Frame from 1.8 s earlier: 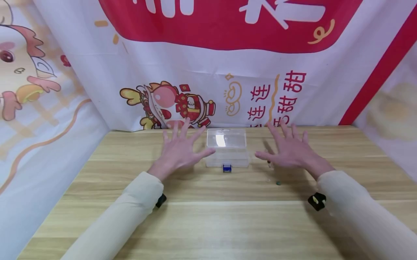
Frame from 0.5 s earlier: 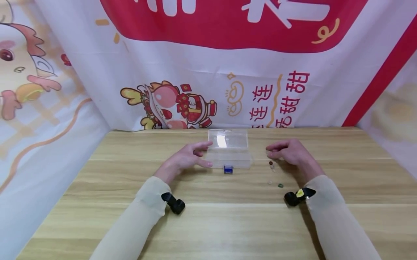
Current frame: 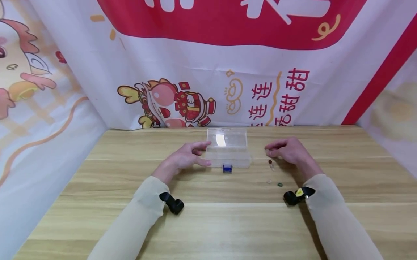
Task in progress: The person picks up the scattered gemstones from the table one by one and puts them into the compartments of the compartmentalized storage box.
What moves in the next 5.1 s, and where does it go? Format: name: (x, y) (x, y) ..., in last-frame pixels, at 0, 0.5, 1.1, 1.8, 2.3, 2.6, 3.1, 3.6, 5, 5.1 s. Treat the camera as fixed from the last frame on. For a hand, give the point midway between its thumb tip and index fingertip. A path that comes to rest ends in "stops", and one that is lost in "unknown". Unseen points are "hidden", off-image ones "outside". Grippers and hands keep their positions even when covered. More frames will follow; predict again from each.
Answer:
small clear gemstone: (267, 152) (266, 152) (266, 150) (255, 144) (249, 146) (246, 149) (244, 150) stops
right hand: (262, 150) (261, 150) (261, 147) (252, 144) (246, 147) (243, 149) (241, 151) stops

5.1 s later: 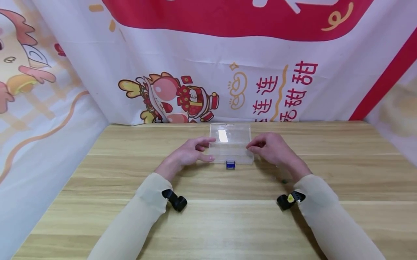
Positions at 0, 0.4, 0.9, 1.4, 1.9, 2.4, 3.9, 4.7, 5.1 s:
small pale gemstone: hidden hidden hidden hidden (278, 153) (278, 153) (277, 153) (260, 141) (253, 140)
right hand: (245, 148) (245, 148) (246, 148) (257, 141) (271, 147) (276, 153) (273, 153) (256, 142) (249, 141)

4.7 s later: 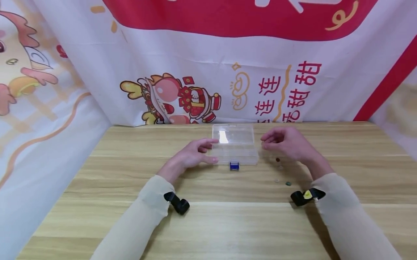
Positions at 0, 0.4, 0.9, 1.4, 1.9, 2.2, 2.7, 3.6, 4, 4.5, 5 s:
small pale gemstone: (263, 142) (255, 141) (251, 142) (245, 143) (242, 148) (242, 148) (243, 149) (243, 149) (243, 149) hidden hidden
right hand: (259, 143) (252, 142) (247, 144) (242, 144) (239, 148) (238, 149) (239, 149) (240, 149) (240, 149) (240, 149) (246, 145)

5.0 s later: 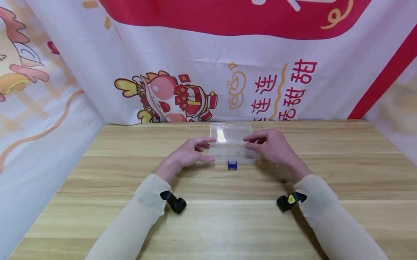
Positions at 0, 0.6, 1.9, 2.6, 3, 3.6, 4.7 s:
dark red gemstone: hidden (274, 157) (272, 156) (265, 149) (262, 145) (257, 139) (248, 139)
right hand: (242, 143) (263, 146) (267, 155) (261, 149) (258, 146) (254, 140) (244, 141)

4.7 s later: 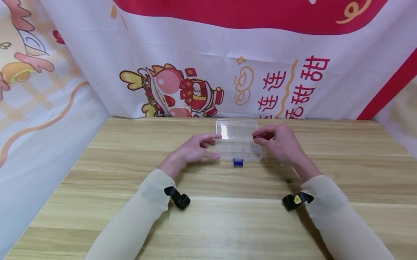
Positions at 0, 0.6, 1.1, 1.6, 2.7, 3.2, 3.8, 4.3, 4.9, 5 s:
dark red gemstone: (254, 137) (247, 136) (243, 137) (237, 140) (234, 145) (234, 145) hidden hidden (236, 149) (236, 149)
right hand: (250, 139) (244, 138) (240, 138) (233, 141) (232, 145) (231, 145) (232, 145) (232, 144) (252, 138) (255, 139)

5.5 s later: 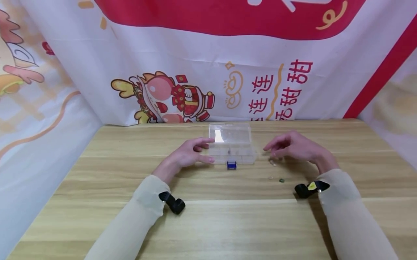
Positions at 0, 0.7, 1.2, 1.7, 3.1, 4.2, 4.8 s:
translucent whitish gemstone: (272, 162) (272, 162) (272, 161) (271, 159) (258, 145) (247, 138) (242, 138)
right hand: (264, 153) (267, 160) (266, 161) (266, 159) (254, 145) (243, 140) (237, 139)

